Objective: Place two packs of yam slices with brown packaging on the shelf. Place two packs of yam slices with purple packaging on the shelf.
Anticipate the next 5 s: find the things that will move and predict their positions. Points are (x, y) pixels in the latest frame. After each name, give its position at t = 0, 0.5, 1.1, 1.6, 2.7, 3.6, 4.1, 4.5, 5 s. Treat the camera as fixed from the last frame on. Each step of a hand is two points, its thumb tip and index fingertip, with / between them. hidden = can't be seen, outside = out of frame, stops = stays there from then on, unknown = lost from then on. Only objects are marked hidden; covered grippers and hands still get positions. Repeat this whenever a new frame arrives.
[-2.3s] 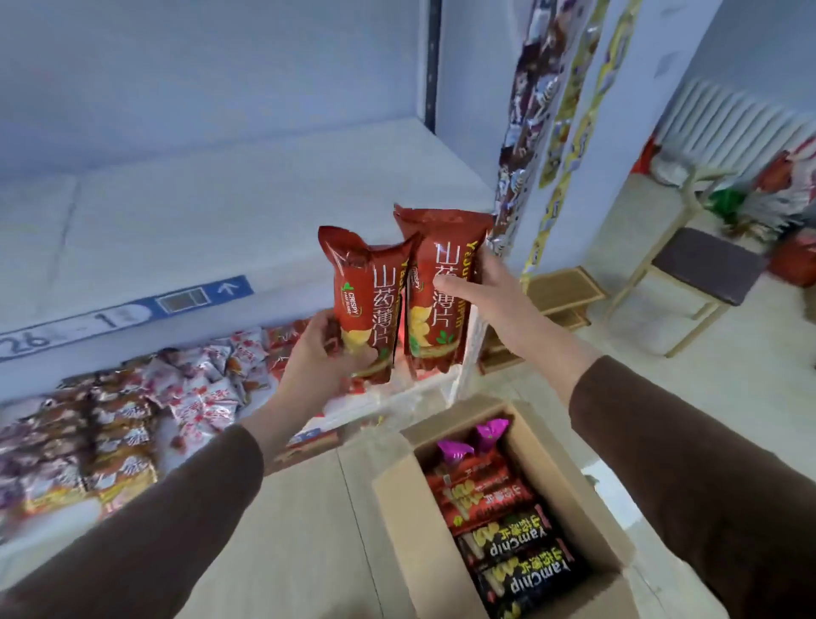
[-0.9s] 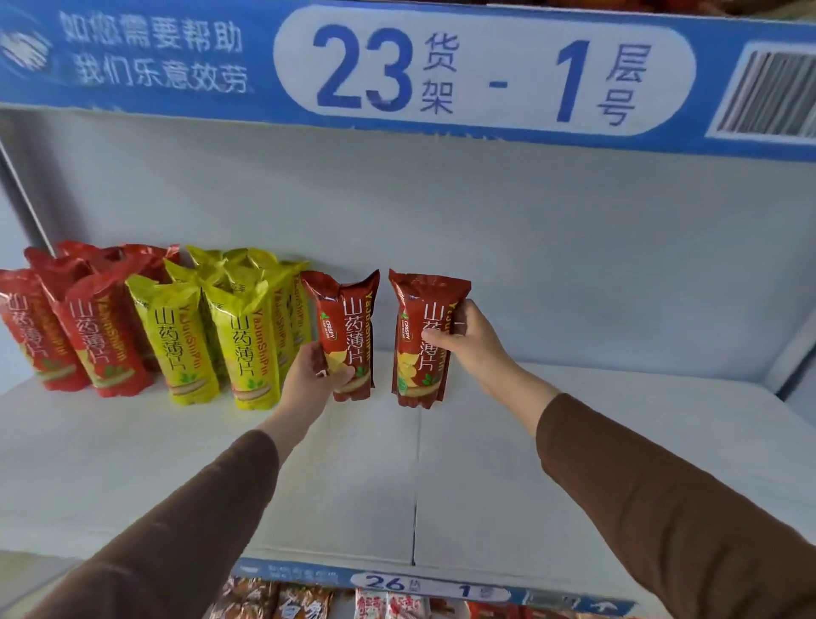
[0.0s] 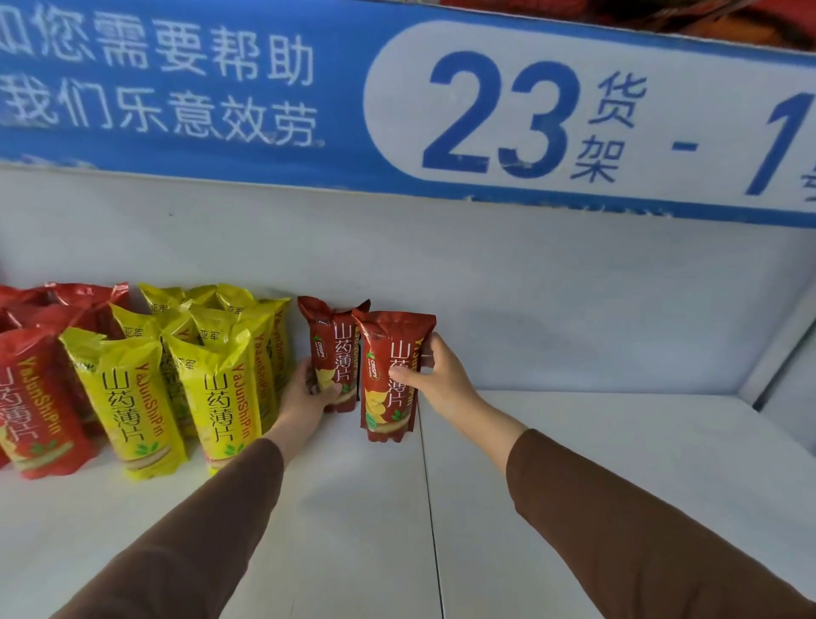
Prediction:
small reddish-brown yam slice pack: (333, 355) (334, 331) stops
small reddish-brown yam slice pack: (391, 375) (363, 378) (334, 381) (333, 379) hidden hidden hidden hidden hidden
left hand: (343, 384)/(318, 357) (328, 451)/(312, 400) (311, 489)/(302, 432) (320, 493)/(314, 433) outside outside outside outside outside
right hand: (387, 366)/(407, 338) (359, 376)/(379, 342) (327, 384)/(347, 352) (331, 403)/(361, 360) outside outside outside outside outside

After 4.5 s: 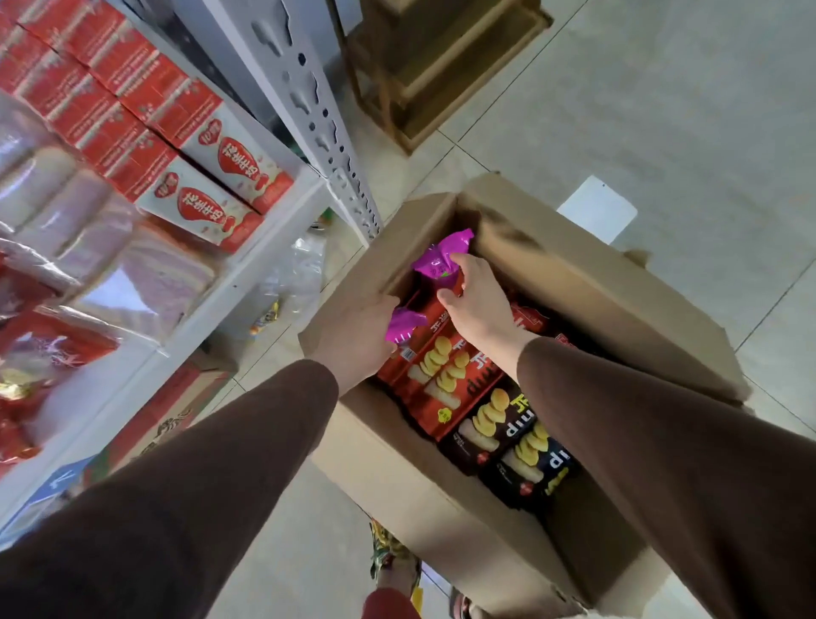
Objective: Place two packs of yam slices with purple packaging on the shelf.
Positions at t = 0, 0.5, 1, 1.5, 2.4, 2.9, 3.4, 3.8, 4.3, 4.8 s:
purple yam slice pack: (404, 325) (415, 323) (426, 338) (446, 344) (469, 357) (424, 333) hidden hidden hidden hidden
purple yam slice pack: (442, 258) (471, 266) (483, 282) (481, 284) (477, 263) (501, 236) hidden hidden hidden hidden
left hand: (393, 342)/(397, 300) (428, 337)/(417, 305) (431, 329)/(421, 319) (435, 362)/(432, 320) (430, 362)/(445, 325) (432, 377)/(412, 319) unknown
right hand: (442, 291)/(452, 258) (454, 280)/(470, 271) (503, 298)/(519, 270) (481, 299)/(501, 265) (465, 280)/(478, 269) (489, 255)/(517, 240) unknown

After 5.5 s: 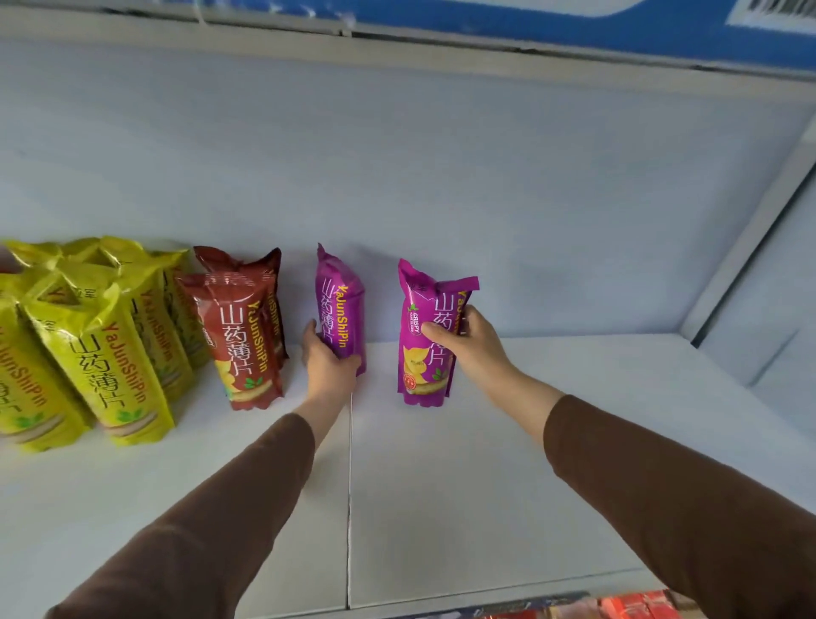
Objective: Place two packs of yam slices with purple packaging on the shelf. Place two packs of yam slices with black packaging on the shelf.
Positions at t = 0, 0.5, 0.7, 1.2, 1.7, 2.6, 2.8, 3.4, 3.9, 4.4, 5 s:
purple yam slice pack: (340, 310) (340, 312) (329, 312) (333, 295) stops
purple yam slice pack: (431, 334) (411, 334) (406, 333) (371, 335) (322, 350) stops
left hand: (361, 359)/(318, 324) (357, 354)/(318, 328) (355, 351)/(320, 329) (338, 389)/(303, 344) (305, 437)/(287, 384) (299, 471)/(292, 410) (311, 468)/(307, 405) (541, 544)/(545, 454) outside outside outside
right hand: (422, 324)/(438, 315) (401, 325)/(417, 313) (395, 323)/(411, 311) (360, 326)/(378, 310) (311, 342)/(331, 318) (314, 361)/(343, 331) (344, 397)/(373, 349) (604, 578)/(621, 496) outside outside outside

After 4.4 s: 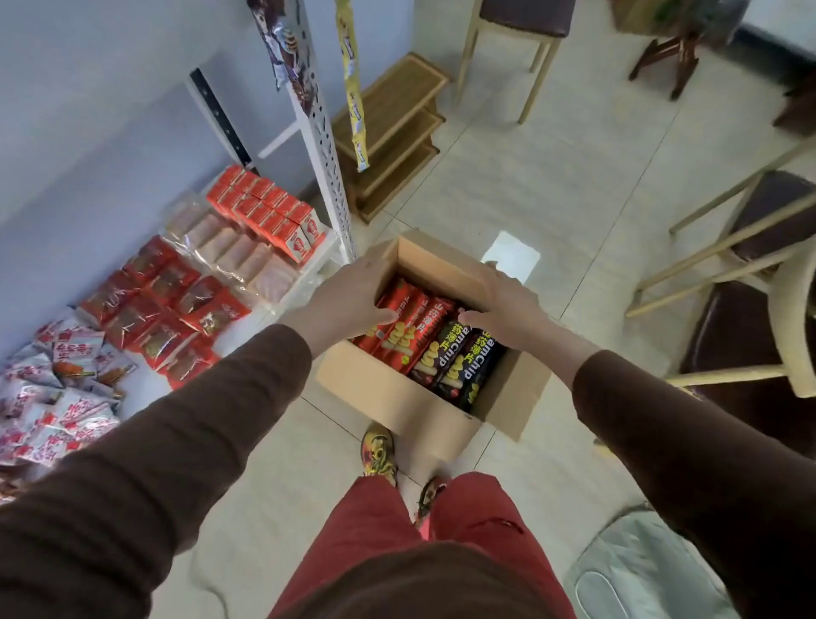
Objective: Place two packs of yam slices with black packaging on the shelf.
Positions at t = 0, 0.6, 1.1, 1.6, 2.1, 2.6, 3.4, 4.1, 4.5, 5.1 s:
tall brown-black YamChip pack: (442, 347) (442, 347) (442, 347) (451, 343) (451, 345) (429, 289) outside hidden hidden hidden
tall black YamChip pack: (469, 364) (469, 364) (469, 364) (472, 362) (474, 359) (472, 284) (33, 80) outside outside outside
left hand: (399, 315)/(390, 256) (458, 336)/(441, 313) (444, 350)/(432, 334) (446, 357)/(427, 343) (456, 355)/(431, 349) (440, 316)/(422, 301) (19, 310)/outside outside outside outside
right hand: (460, 314)/(469, 267) (495, 330)/(503, 313) (478, 351)/(493, 357) (467, 349)/(488, 361) (465, 349)/(484, 352) (467, 288)/(469, 268) outside unknown

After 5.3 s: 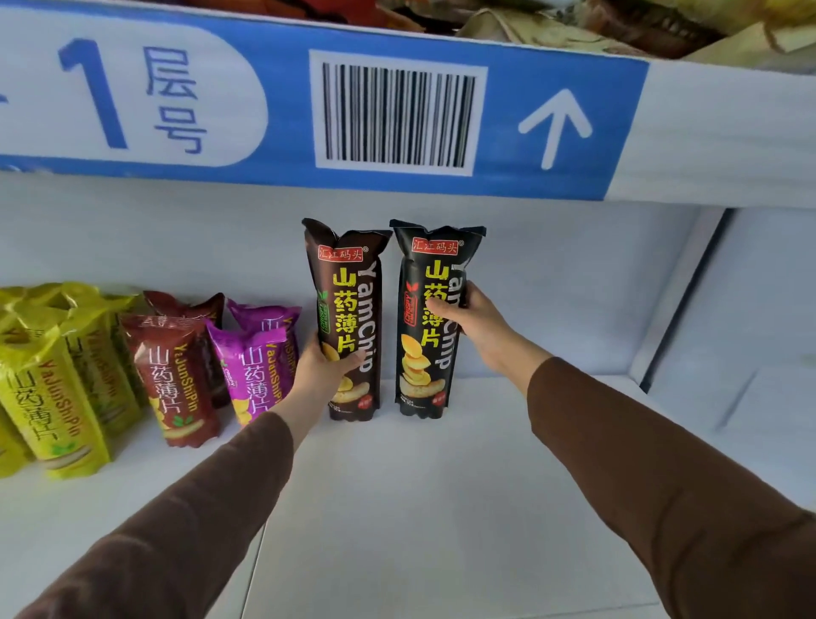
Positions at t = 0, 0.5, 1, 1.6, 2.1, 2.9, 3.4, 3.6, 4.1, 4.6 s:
left hand: (365, 355)/(337, 335) (363, 352)/(336, 333) (367, 349)/(333, 329) (373, 390)/(339, 343) (421, 465)/(409, 398) outside outside outside outside outside
right hand: (424, 302)/(435, 287) (432, 304)/(441, 290) (442, 302)/(450, 290) (447, 345)/(476, 316) (497, 454)/(517, 403) outside outside outside outside outside

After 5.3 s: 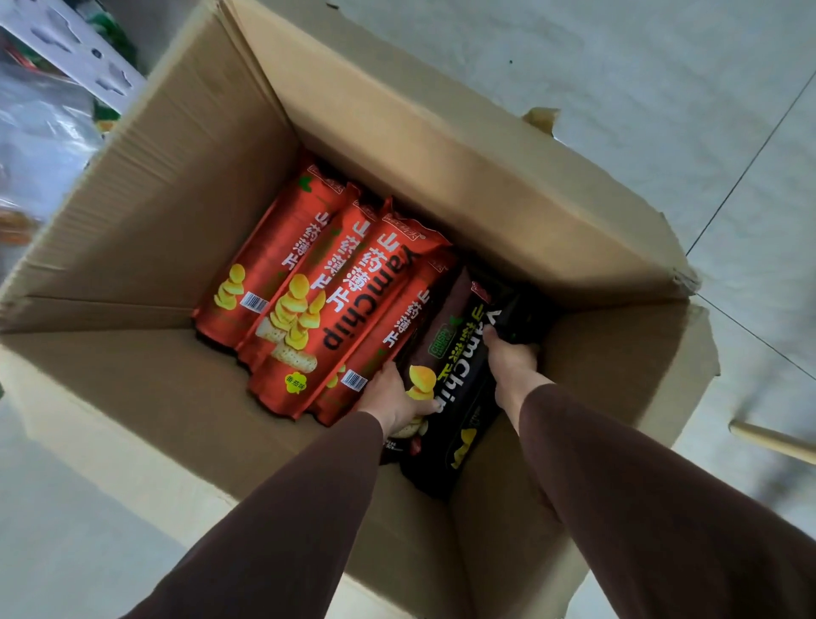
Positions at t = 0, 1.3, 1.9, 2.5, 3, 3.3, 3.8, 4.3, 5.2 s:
tall brown-black YamChip pack: (440, 357) (386, 348) hidden hidden hidden hidden hidden hidden hidden
tall black YamChip pack: (474, 402) (450, 375) hidden hidden hidden hidden hidden hidden hidden
left hand: (442, 405)/(394, 364) (388, 384)/(350, 347) unknown
right hand: (482, 325)/(512, 346) (441, 338)/(472, 332) unknown

